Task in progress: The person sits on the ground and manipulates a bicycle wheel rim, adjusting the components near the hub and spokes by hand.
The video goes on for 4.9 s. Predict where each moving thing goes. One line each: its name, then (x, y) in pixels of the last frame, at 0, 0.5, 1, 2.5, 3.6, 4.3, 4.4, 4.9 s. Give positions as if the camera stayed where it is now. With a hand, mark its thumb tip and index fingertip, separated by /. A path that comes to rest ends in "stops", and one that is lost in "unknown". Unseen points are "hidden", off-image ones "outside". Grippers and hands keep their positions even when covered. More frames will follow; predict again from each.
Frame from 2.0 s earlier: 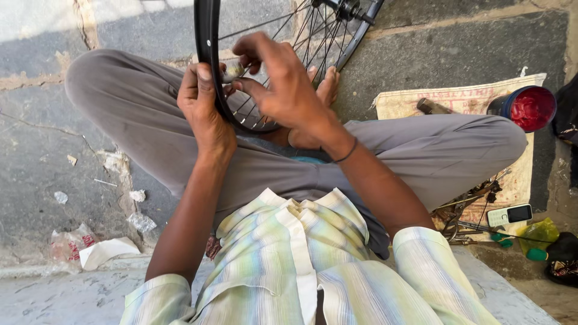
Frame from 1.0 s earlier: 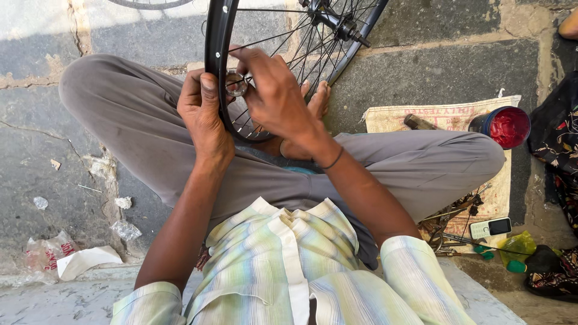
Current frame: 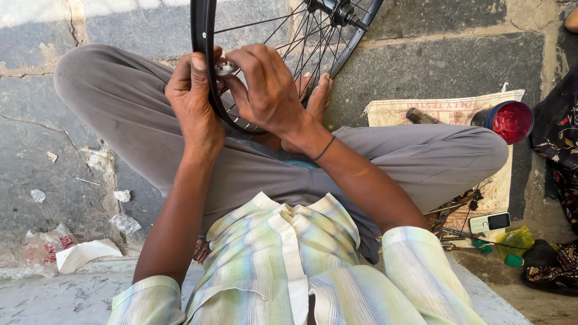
black spoked bicycle wheel: (284, 43) (280, 39) (276, 41) (291, 24) (301, 25) (282, 32) (288, 34) (285, 38)
round metal spoke wrench: (226, 69) (223, 64) (216, 30) (233, 26) (231, 36) (233, 28) (229, 41) (232, 35)
left hand: (197, 61)/(213, 61) (190, 54)/(190, 39) (178, 28)/(189, 39) (197, 28)/(210, 27) (198, 24)/(211, 44) (194, 24)/(210, 54) (200, 31)/(205, 76) (199, 17)/(209, 31)
right hand: (226, 75)/(232, 55) (225, 76)/(225, 47) (230, 68)/(219, 11) (226, 48)/(246, 15) (237, 40)/(242, 22) (245, 46)/(247, 12) (237, 65)/(221, 20) (234, 55)/(242, 25)

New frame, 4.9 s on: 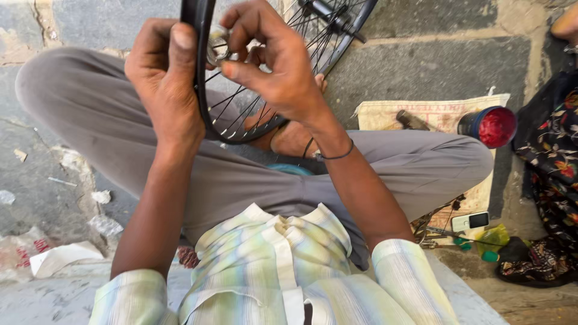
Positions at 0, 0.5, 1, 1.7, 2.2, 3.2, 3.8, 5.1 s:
black spoked bicycle wheel: (275, 50) (286, 42) (284, 40) (298, 34) (300, 45) (280, 41) (278, 37) (284, 29)
round metal spoke wrench: (218, 47) (220, 50) (219, 45) (227, 41) (237, 53) (207, 48) (200, 43) (202, 49)
left hand: (180, 28)/(191, 40) (188, 35)/(198, 38) (185, 28)/(196, 40) (198, 39)/(215, 35) outside/(210, 44) (166, 46)/(178, 53) (164, 34)/(179, 34) (171, 47)/(183, 42)
right hand: (221, 68)/(229, 36) (219, 78)/(215, 30) (226, 61)/(239, 38) (218, 59)/(234, 36) (233, 66)/(240, 53) (222, 67)/(218, 51) (201, 48)/(196, 15) (212, 44)/(206, 19)

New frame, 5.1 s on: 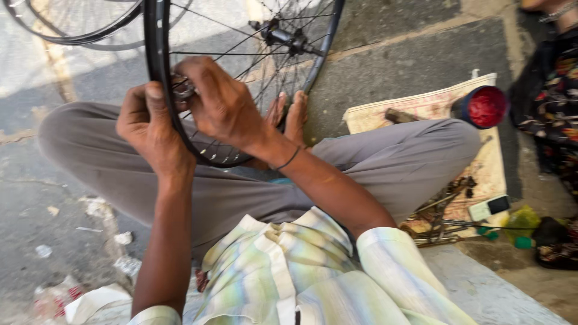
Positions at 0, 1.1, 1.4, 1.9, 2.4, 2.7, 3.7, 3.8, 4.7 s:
black spoked bicycle wheel: (246, 63) (261, 57) (258, 62) (243, 61) (238, 65) (235, 73) (239, 67) (243, 65) (268, 75)
round metal spoke wrench: (183, 89) (251, 81) (211, 103) (206, 99) (189, 108) (199, 102) (197, 105) (197, 105) hidden
left hand: (154, 90)/(167, 86) (179, 84)/(203, 106) (181, 100)/(185, 102) (177, 98)/(184, 98) (166, 94)/(175, 98) (166, 100)/(176, 99) (173, 105)/(192, 100) (177, 103)/(195, 98) (182, 102)/(200, 104)
right hand: (193, 85)/(182, 66) (250, 99)/(259, 74) (218, 125)/(208, 85) (214, 101)/(207, 88) (205, 121)/(200, 105) (202, 95)/(196, 82) (120, 298)/(113, 296) (126, 268)/(118, 268) outside

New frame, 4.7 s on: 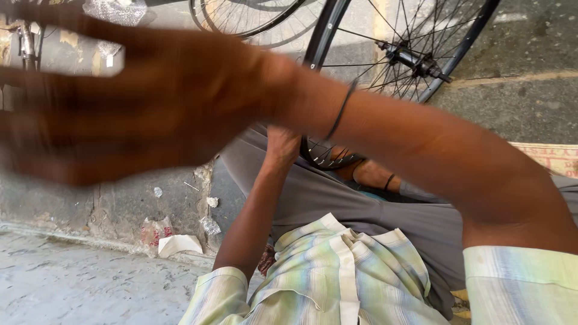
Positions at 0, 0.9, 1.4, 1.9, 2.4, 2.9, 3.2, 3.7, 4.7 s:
black spoked bicycle wheel: (393, 68) (354, 90) (366, 84) (375, 76) (359, 86) (346, 78) (384, 69) (409, 83) (412, 43)
round metal spoke wrench: hidden (300, 88) (306, 92) (320, 62) (321, 103) (321, 103) (321, 103) (321, 103) hidden
left hand: (303, 77)/(315, 83) (279, 77)/(294, 93) (289, 80)/(300, 87) (300, 72)/(313, 78) (297, 77)/(310, 75) (294, 84)/(302, 84) (329, 75)/(335, 58) (411, 48)/(406, 50) (365, 0)/outside
right hand: (127, 164)/(82, 155) (315, 90)/(310, 73) (306, 101)/(310, 74) (316, 99)/(320, 77) (421, 92)/(435, 75) (560, 121)/outside (498, 121)/(511, 108) (321, 158)/(322, 151) (519, 153)/(500, 148)

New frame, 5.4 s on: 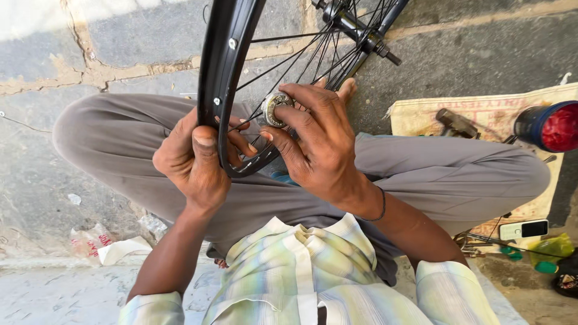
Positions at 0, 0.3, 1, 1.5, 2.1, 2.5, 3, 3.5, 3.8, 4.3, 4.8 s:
black spoked bicycle wheel: (294, 63) (301, 65) (298, 68) (297, 67) (305, 66) (309, 69) (311, 67) (302, 68) (300, 65) (318, 52) (311, 49)
round metal spoke wrench: (277, 109) (287, 112) (270, 107) (273, 97) (234, 96) (237, 100) (233, 105) (229, 101) (227, 102) (231, 100) (244, 78)
left hand: (203, 133)/(220, 103) (209, 130)/(223, 97) (192, 117)/(209, 80) (191, 116)/(212, 82) (195, 112)/(210, 116) (202, 117)/(215, 118) (200, 116)/(212, 114) (194, 111)/(209, 119) (197, 127)/(209, 126) (200, 117)/(216, 106) (171, 71)/(199, 90)
right hand: (262, 129)/(279, 108) (263, 137)/(286, 109) (268, 138)/(273, 118) (276, 127)/(284, 92) (238, 121)/(221, 89) (241, 106)/(231, 83) (250, 126)/(239, 104) (225, 99)/(216, 95) (242, 126)/(229, 103) (233, 122)/(241, 107) (246, 112)/(258, 90)

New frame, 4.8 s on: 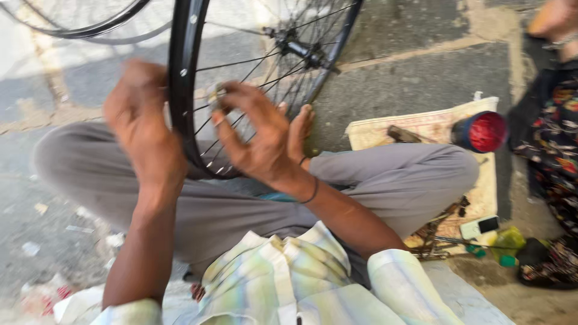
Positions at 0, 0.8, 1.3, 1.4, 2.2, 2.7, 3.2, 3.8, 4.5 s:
black spoked bicycle wheel: (264, 65) (255, 83) (259, 81) (257, 80) (250, 85) (256, 84) (262, 83) stops
round metal spoke wrench: (218, 99) (194, 124) (198, 121) (202, 117) (243, 107) (207, 118) (214, 123) (222, 115) (224, 116)
left hand: (158, 79)/(179, 100) (168, 132)/(175, 128) (167, 124)/(178, 112) (173, 126)/(189, 112) (159, 93)/(193, 106) (178, 119)/(184, 116) (178, 118)/(193, 122) (180, 116)/(184, 115) (170, 103)/(189, 120)
right hand: (217, 114)/(226, 96) (199, 146)/(189, 108) (202, 131)/(208, 122) (206, 128)/(208, 116) (233, 121)/(246, 101) (214, 141)/(195, 97) (210, 140)/(213, 123) (218, 115)/(221, 98) (220, 131)/(232, 115)

